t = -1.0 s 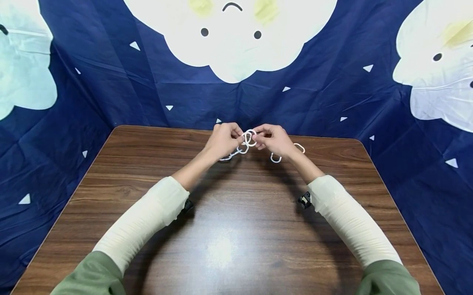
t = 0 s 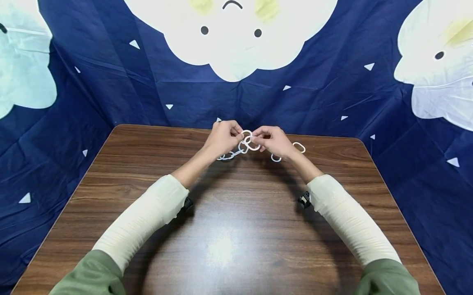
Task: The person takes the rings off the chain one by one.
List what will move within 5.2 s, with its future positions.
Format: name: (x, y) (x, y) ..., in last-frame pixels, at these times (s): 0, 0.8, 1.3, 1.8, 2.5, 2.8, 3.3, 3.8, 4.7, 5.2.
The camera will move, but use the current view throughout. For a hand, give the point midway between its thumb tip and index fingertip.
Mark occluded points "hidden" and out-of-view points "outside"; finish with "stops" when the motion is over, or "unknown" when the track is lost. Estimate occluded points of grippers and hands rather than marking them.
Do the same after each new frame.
white plastic ring: (253, 143) (256, 141) (256, 141) (264, 146) (265, 149) stops
right hand: (245, 138) (248, 137) (248, 137) (258, 141) (262, 148) (262, 150) (263, 151) (263, 151) (261, 148) (257, 143)

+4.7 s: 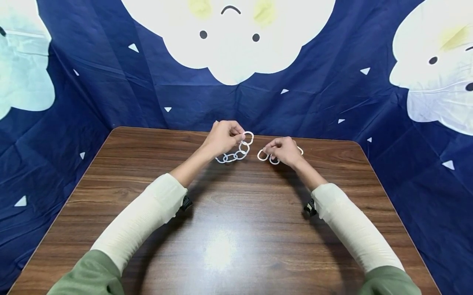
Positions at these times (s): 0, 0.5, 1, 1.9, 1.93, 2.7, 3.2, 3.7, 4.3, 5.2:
left hand: (238, 136) (238, 136) (238, 135) (238, 135) (238, 135) (237, 134) (236, 135) (234, 139) (236, 146) (241, 149)
right hand: (259, 150) (255, 145) (252, 140) (246, 138) stops

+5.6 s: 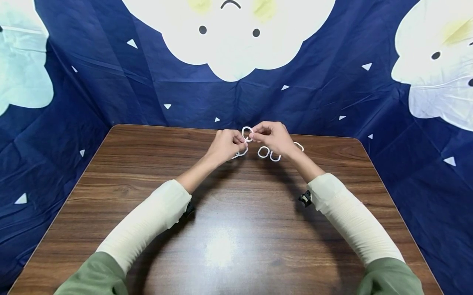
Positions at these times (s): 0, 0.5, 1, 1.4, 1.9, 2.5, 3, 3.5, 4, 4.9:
white plastic ring: (248, 134) (249, 135) (250, 138) (253, 142) (254, 145) (254, 145) (254, 144) (261, 145) (272, 152) (284, 162)
left hand: (239, 144) (237, 141) (236, 139) (237, 137) (238, 134) (237, 133) (236, 132) (239, 131) stops
right hand: (244, 134) (246, 134) (246, 133) (246, 135) (246, 138) (246, 139) (245, 136) (253, 139) (263, 146) (279, 157)

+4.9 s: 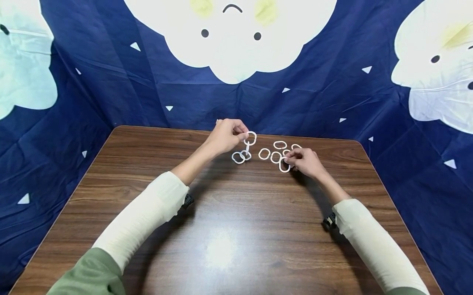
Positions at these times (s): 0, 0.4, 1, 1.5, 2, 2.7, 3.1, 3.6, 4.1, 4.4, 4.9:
right hand: (280, 159) (281, 162) (282, 165) (283, 163) (273, 154) (255, 141) (249, 139) stops

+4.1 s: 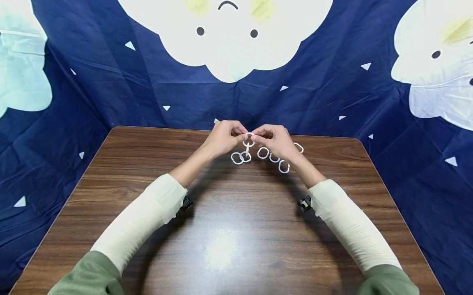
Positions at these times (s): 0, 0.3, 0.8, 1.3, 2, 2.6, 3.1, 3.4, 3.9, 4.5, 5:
white plastic ring: (249, 139) (248, 140) (248, 139) (250, 139) (249, 138) (249, 137) (251, 138) (252, 141) (252, 146) stops
left hand: (241, 135) (239, 136) (237, 138) (239, 144) (240, 149) (238, 148) (237, 145) (237, 143) (236, 141) stops
right hand: (246, 136) (245, 136) (245, 135) (246, 134) (245, 133) (246, 133) (248, 132) (247, 134) (246, 140) (245, 145) (245, 144)

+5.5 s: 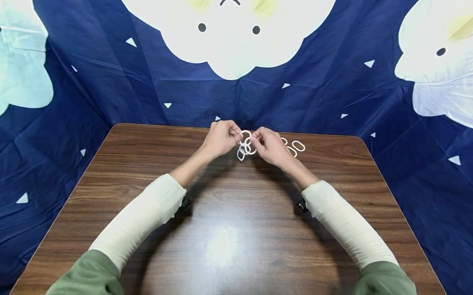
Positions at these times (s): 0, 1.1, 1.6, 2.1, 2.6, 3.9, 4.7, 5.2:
white plastic ring: (251, 146) (259, 146) (273, 149) (281, 153) (291, 157) (300, 164) stops
right hand: (246, 139) (253, 138) (268, 143) (278, 147) (288, 152) (298, 161) (299, 156) (291, 145)

